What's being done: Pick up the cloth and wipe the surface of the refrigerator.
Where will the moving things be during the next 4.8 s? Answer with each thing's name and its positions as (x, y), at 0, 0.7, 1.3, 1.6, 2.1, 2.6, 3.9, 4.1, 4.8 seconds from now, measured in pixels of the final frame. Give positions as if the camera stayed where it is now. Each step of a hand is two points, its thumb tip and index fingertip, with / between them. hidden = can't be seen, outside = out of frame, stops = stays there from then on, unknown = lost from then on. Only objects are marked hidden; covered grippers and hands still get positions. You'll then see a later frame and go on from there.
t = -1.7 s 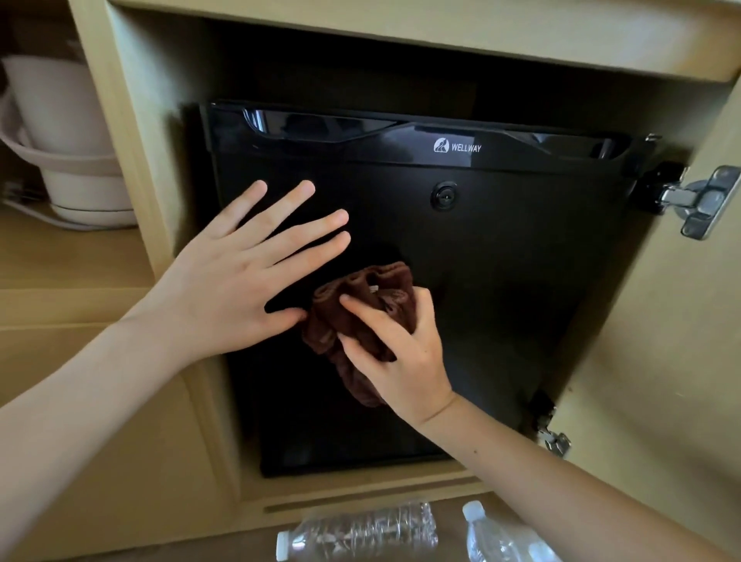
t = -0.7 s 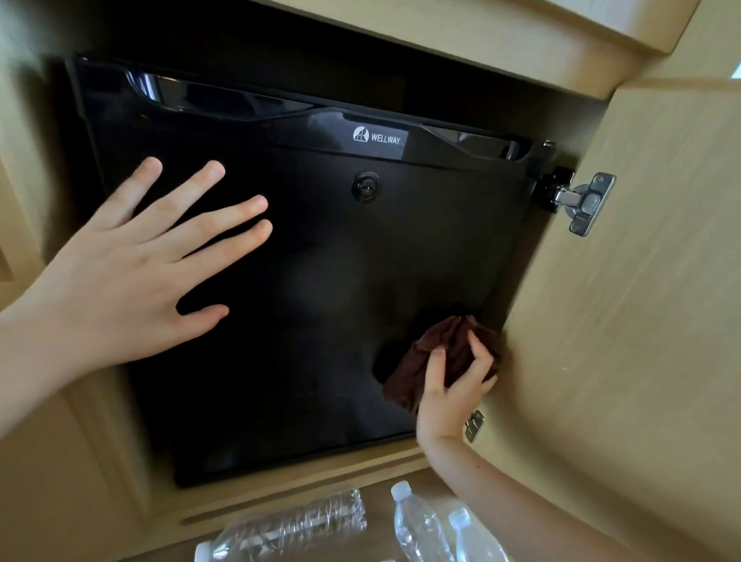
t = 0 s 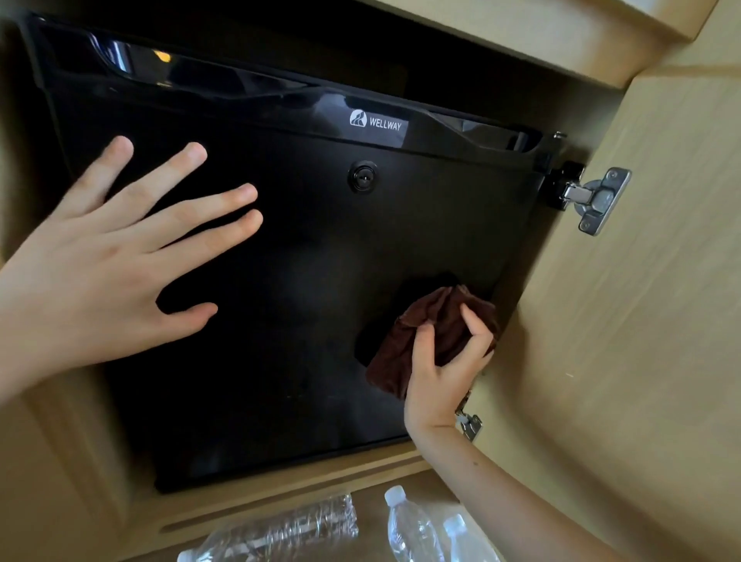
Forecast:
dark brown cloth: (431, 336) (399, 325) (349, 326) (300, 416) (313, 352) (287, 343) (455, 368) (434, 397) (360, 430)
left hand: (210, 293)/(239, 210) (216, 295)/(252, 200) (214, 294)/(251, 198) (212, 295)/(251, 198) (213, 294)/(250, 199) (173, 334)/(241, 273) (230, 333)/(275, 261) (229, 338)/(273, 262) (235, 333)/(278, 259)
right hand: (426, 325)/(460, 307) (381, 323)/(406, 299) (330, 322)/(347, 292) (315, 422)/(279, 416) (302, 366)/(307, 335) (275, 350)/(272, 317) (439, 366)/(454, 342) (426, 385)/(447, 372) (381, 411)/(401, 412)

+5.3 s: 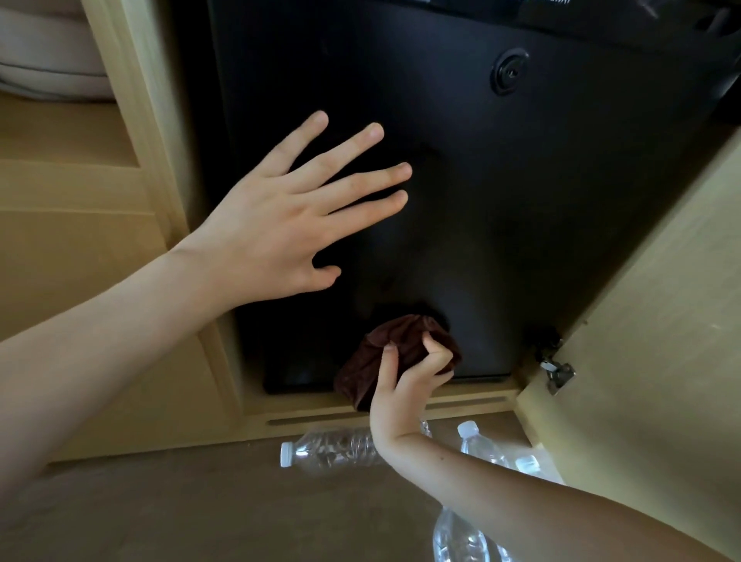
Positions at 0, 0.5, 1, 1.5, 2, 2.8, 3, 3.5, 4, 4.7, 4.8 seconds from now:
dark brown cloth: (394, 357) (456, 339) (360, 350) (426, 336) (352, 358) (407, 349) (469, 341) (516, 279) (498, 300) (492, 291) (503, 266)
left hand: (337, 259)/(397, 176) (339, 257)/(396, 173) (335, 259)/(397, 176) (306, 267)/(365, 202) (301, 271)/(362, 212) (296, 274)/(355, 212) (309, 273)/(358, 213) (334, 274)/(380, 208) (330, 279)/(388, 208) stops
right hand: (393, 350)/(417, 339) (454, 335)/(476, 324) (350, 342)/(373, 326) (415, 333)/(429, 315) (336, 355)/(359, 338) (400, 346)/(413, 327) (461, 337)/(478, 322) (506, 270)/(531, 248) (486, 299)/(507, 276) (480, 277)/(510, 255) (488, 251)/(520, 229)

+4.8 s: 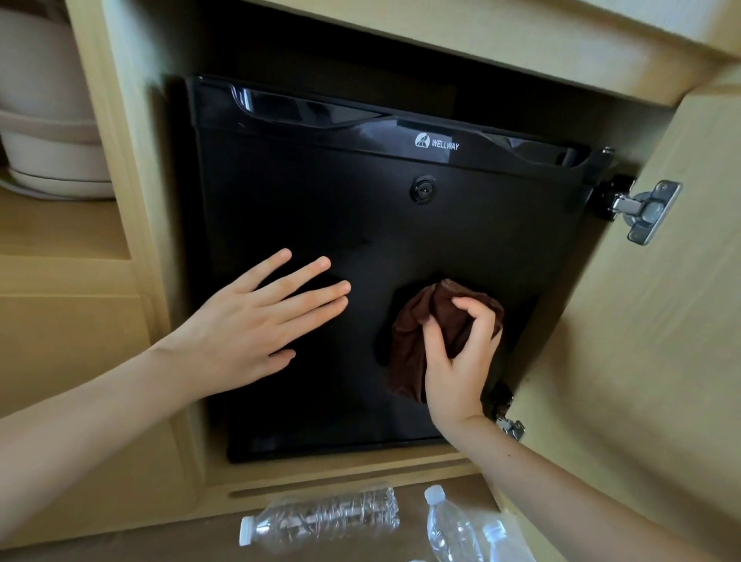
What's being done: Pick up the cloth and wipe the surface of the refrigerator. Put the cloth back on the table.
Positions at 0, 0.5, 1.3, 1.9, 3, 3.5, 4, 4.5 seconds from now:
dark brown cloth: (442, 331) (427, 372) (367, 387) (382, 396) hidden hidden hidden hidden
left hand: (291, 348)/(340, 286) (289, 348)/(338, 285) (276, 330)/(317, 279) (280, 349)/(301, 305) unknown
right hand: (429, 318)/(453, 300) (411, 365)/(425, 343) (358, 394)/(359, 369) (369, 382)/(387, 361) unknown

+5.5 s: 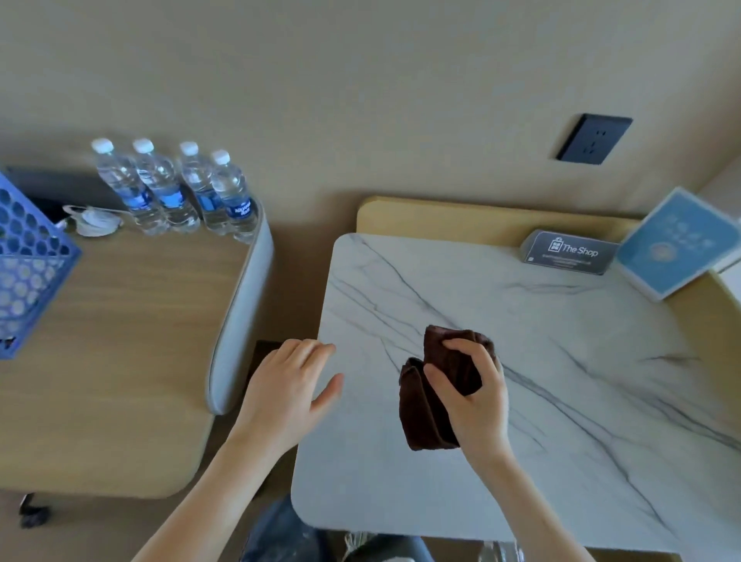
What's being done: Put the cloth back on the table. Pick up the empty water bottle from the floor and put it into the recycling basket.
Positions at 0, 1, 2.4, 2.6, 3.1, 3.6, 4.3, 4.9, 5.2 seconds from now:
dark brown cloth: (445, 385) (401, 314) (390, 306) (383, 279) (382, 258) stops
left hand: (339, 373)/(329, 356) (408, 330)/(391, 306) (378, 338)/(375, 306) (376, 300)/(373, 273) (370, 277)/(368, 260) (366, 374)/(362, 357) (330, 493)/(324, 442) outside outside
right hand: (427, 372)/(442, 350) (417, 300)/(426, 279) (386, 328)/(396, 303) (382, 297)/(390, 274) (391, 273)/(396, 257) (401, 379)/(403, 366) (389, 504)/(402, 466) outside outside

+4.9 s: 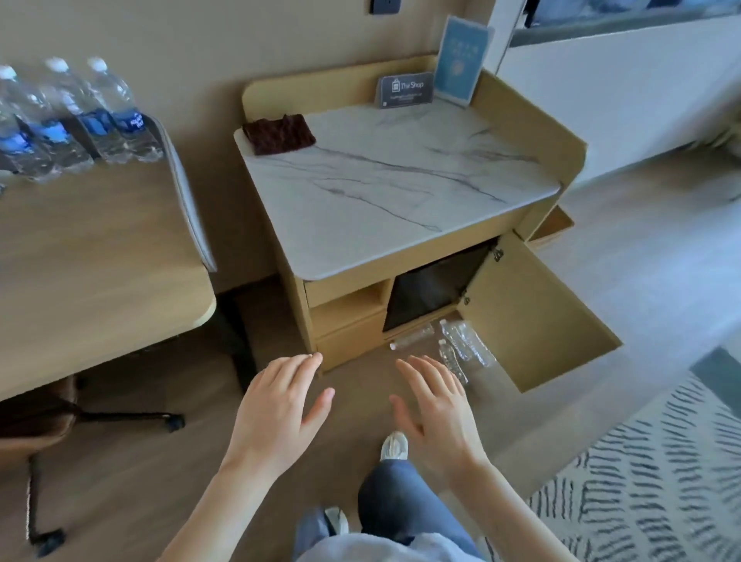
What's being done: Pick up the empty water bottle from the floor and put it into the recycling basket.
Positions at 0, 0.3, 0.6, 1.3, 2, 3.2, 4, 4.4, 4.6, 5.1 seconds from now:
empty clear plastic bottle: (456, 340) (456, 340) (456, 340) (456, 340) (456, 340) (456, 340) (458, 342) (459, 345) (459, 347) (471, 340)
left hand: (329, 389)/(318, 365) (435, 423)/(420, 388) (534, 490)/(511, 452) (534, 385)/(510, 366) (475, 313)/(466, 305) (443, 362)/(440, 352) (458, 363)/(446, 364) (455, 363)/(448, 368) (449, 365)/(442, 365) (446, 359)/(437, 354)
right hand: (395, 395)/(400, 367) (517, 462)/(522, 431) (620, 551)/(623, 519) (604, 417)/(613, 394) (517, 321)/(519, 313) (449, 367)/(459, 356) (461, 350)/(468, 341) (460, 355)/(467, 346) (458, 357)/(465, 350) (467, 357)/(475, 346)

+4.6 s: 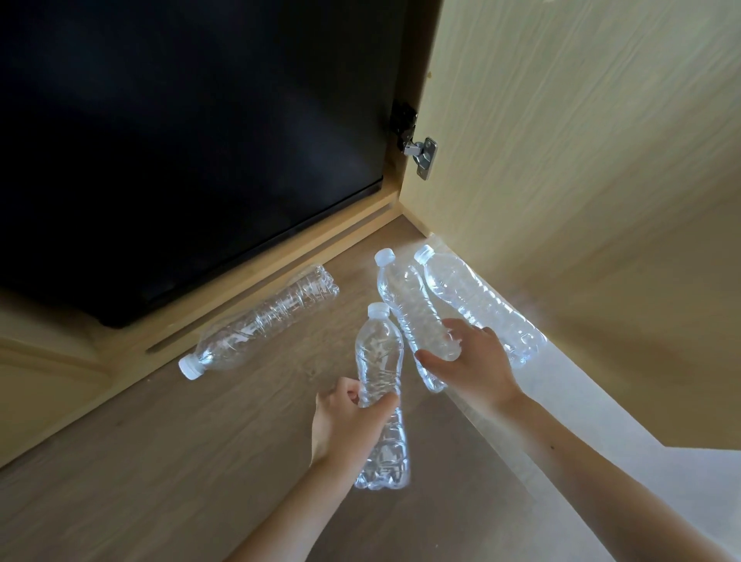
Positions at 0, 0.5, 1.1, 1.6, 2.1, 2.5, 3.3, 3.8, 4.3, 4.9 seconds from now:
empty clear plastic bottle: (381, 399) (296, 429) hidden hidden hidden hidden hidden hidden hidden hidden
empty clear plastic bottle: (418, 320) (478, 290) hidden hidden hidden hidden hidden hidden hidden hidden
left hand: (393, 393)/(371, 393) (333, 450)/(283, 423) unknown
right hand: (421, 351)/(441, 320) (465, 401)/(505, 323) unknown

